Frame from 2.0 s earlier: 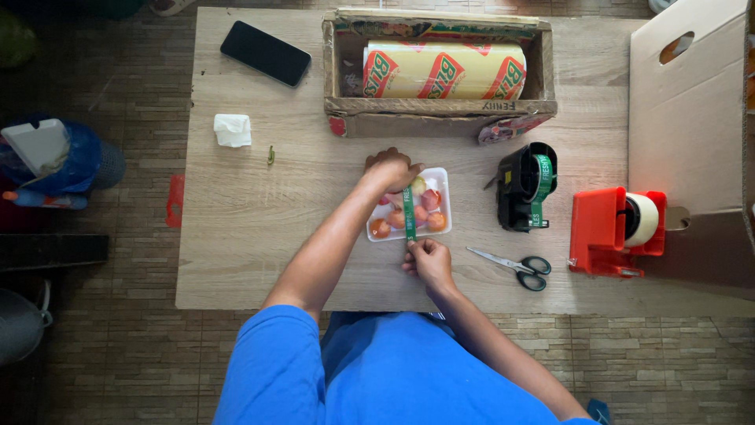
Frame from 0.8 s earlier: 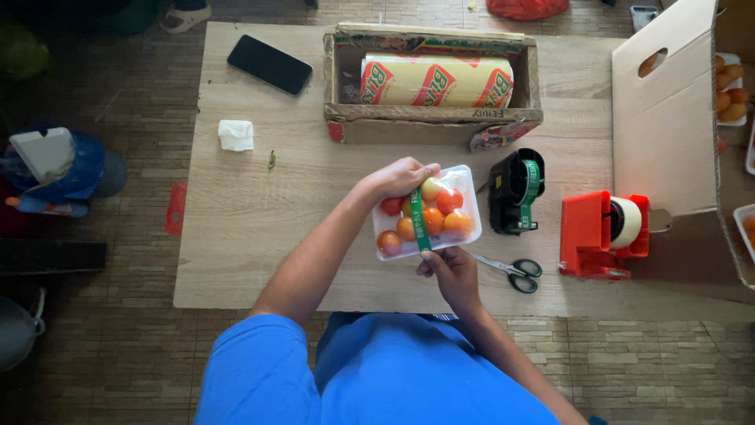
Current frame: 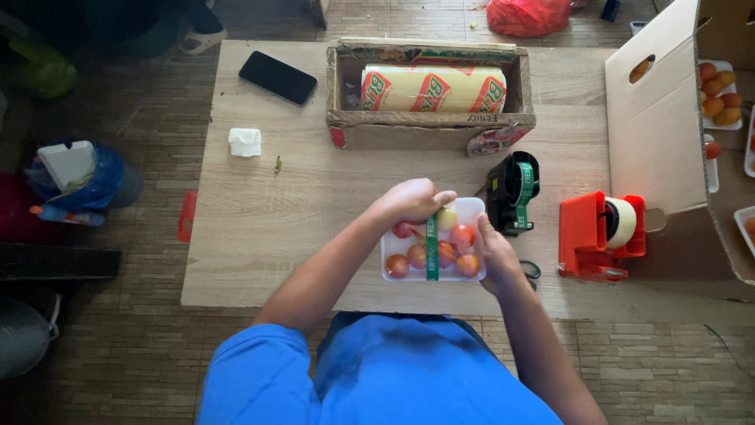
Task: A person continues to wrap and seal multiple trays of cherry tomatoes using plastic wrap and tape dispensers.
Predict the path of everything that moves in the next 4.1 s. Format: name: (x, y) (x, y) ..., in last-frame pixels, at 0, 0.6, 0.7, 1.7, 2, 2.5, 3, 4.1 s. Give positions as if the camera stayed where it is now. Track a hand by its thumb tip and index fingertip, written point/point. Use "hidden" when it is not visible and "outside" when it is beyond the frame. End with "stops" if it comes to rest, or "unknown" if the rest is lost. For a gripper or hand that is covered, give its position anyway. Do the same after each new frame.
wrapped tomato tray with green tape: (433, 241) (416, 239) (404, 243) (290, 216) (290, 216) (287, 212) (290, 219) (260, 202)
white tray of cherry tomatoes: (711, 163) (711, 163) (711, 163) (711, 163) (711, 163) (711, 163) (711, 163) (659, 156)
left hand: (454, 203)/(433, 222) (363, 211)/(382, 238) (357, 211)/(377, 236) (276, 167)/(274, 166) (162, 207)/(171, 213) (328, 236)/(305, 184) (333, 201)/(276, 181) (415, 237)/(386, 224)
right hand: (482, 220)/(460, 233) (468, 220)/(446, 235) (452, 223)/(432, 240) (455, 250)/(445, 249) (459, 252)/(450, 250) (443, 252)/(435, 249) (497, 255)/(488, 252) (694, 152)/(695, 156)

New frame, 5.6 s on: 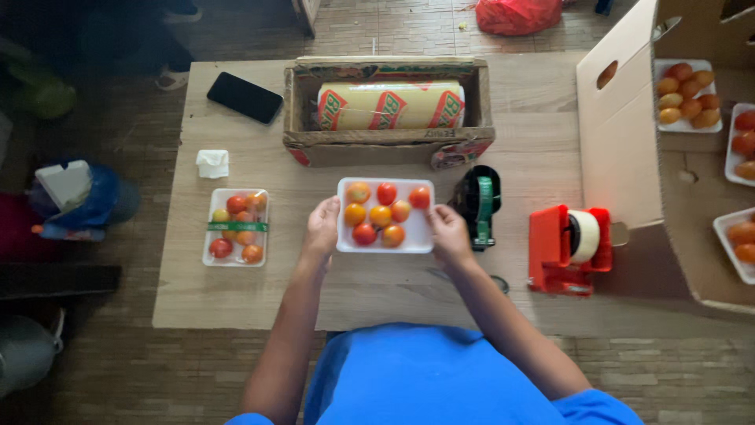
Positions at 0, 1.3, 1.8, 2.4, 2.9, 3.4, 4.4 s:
black dispenser with green tape: (478, 205) (514, 179) (517, 172) stops
black-handled scissors: (499, 284) (499, 284) (505, 283) (498, 260) stops
left hand: (339, 196)/(349, 195) (334, 216)/(334, 203) (350, 220)/(349, 215) (380, 220)/(370, 201) (406, 236)/(406, 221) (377, 214)/(380, 203) (396, 238)/(388, 218)
right hand: (424, 210)/(419, 212) (497, 207)/(535, 198) (462, 275)/(466, 268) (425, 200)/(413, 178) (426, 204)/(424, 179) (418, 232)/(420, 212) (407, 236)/(414, 217)

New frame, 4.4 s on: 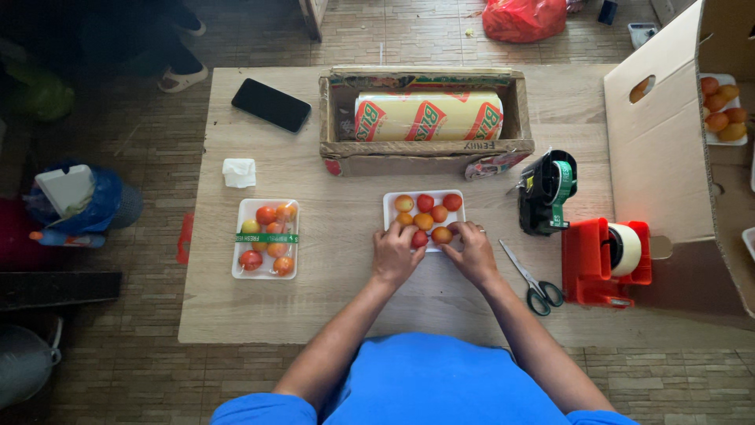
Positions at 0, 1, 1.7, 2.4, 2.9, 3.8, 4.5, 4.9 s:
left hand: (429, 253)/(422, 234) (360, 104)/(355, 95) (476, 136)/(460, 102) (495, 104)/(492, 89) (515, 100)/(506, 99) (473, 88)/(465, 83) (406, 103)/(408, 90) (475, 105)/(478, 108)
right hand: (438, 251)/(445, 233) (519, 137)/(524, 108) (497, 113)/(490, 100) (499, 106)/(491, 95) (499, 107)/(492, 95) (482, 132)/(494, 92) (481, 127)/(483, 98) (482, 126)/(483, 97)

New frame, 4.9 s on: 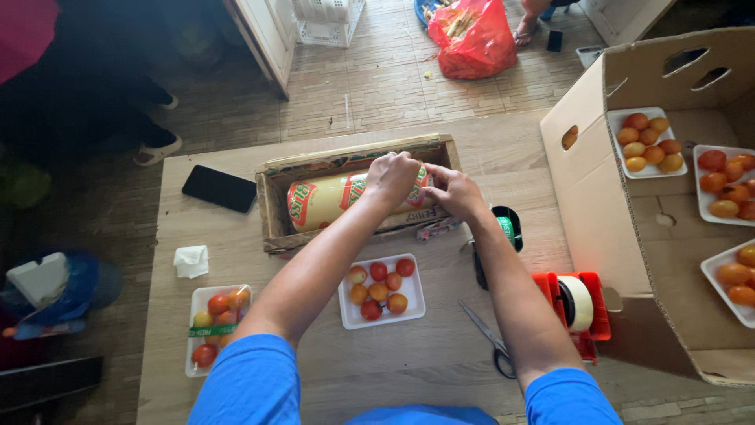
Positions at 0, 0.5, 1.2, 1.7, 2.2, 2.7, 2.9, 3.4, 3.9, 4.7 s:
left hand: (410, 179)/(414, 180) (421, 171)/(418, 175) (417, 177)/(416, 170) (377, 183)/(371, 188) (358, 184)/(350, 183) (327, 188)/(322, 187) (340, 194)/(332, 187) (336, 204)/(331, 188) (309, 185)/(309, 182) (286, 204)/(290, 204)
right hand: (420, 197)/(418, 168) (421, 198)/(418, 169) (391, 181)/(386, 172) (404, 190)/(397, 193) (413, 191)/(403, 195) (414, 190)/(404, 194) (416, 190)/(405, 195) (416, 191)/(407, 195) (418, 190)/(409, 196) (424, 180)/(415, 185)

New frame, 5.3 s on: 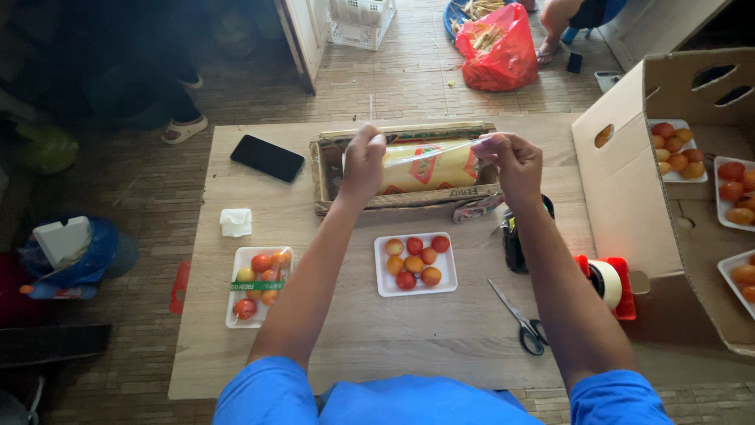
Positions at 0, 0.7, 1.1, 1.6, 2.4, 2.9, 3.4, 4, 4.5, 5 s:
white tray of cherry tomatoes: (415, 263) (415, 263) (415, 263) (413, 263) (427, 289) (426, 349) (425, 345) (429, 278) (420, 227) (419, 224)
left hand: (384, 139)/(387, 150) (472, 187)/(468, 160) (466, 161)/(458, 170) (471, 154)/(475, 152) (463, 157)/(463, 158) (464, 157)/(465, 158) (465, 160)/(454, 169) (466, 173)/(469, 167) (478, 146)/(484, 144) (482, 152)/(489, 147)
right hand: (496, 140)/(486, 146) (470, 162)/(471, 157) (534, 128)/(532, 132) (443, 271)/(450, 265) (461, 262)/(456, 259) (440, 301)/(437, 307) (459, 322)/(416, 330) (468, 263)/(432, 266) (457, 199)/(437, 206) (451, 201)/(439, 209)

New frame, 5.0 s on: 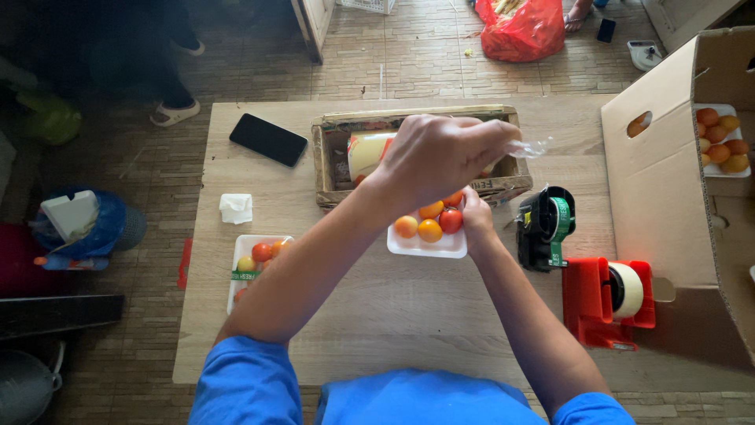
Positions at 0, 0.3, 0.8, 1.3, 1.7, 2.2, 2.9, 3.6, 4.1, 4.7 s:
white tray of cherry tomatoes: (427, 216) (422, 189) (430, 205) (430, 211) (429, 216) (426, 217) (427, 219) (427, 218) (425, 206) (428, 200)
left hand: (505, 153)/(513, 148) (507, 243)/(511, 246) (445, 332)/(448, 333) (438, 328)/(436, 332) (424, 320)/(426, 325) (395, 309)/(378, 283) (403, 268)/(406, 267) (374, 208)/(402, 224) (426, 192)/(421, 204) (421, 191)/(417, 199)
right hand: (463, 190)/(450, 198) (460, 219)/(450, 211) (463, 187)/(437, 185) (488, 207)/(443, 198) (471, 206)/(436, 202) (467, 208)/(438, 204) (468, 209)/(444, 206) (464, 211)/(437, 207) (470, 203)/(447, 199) (451, 258)/(443, 232)

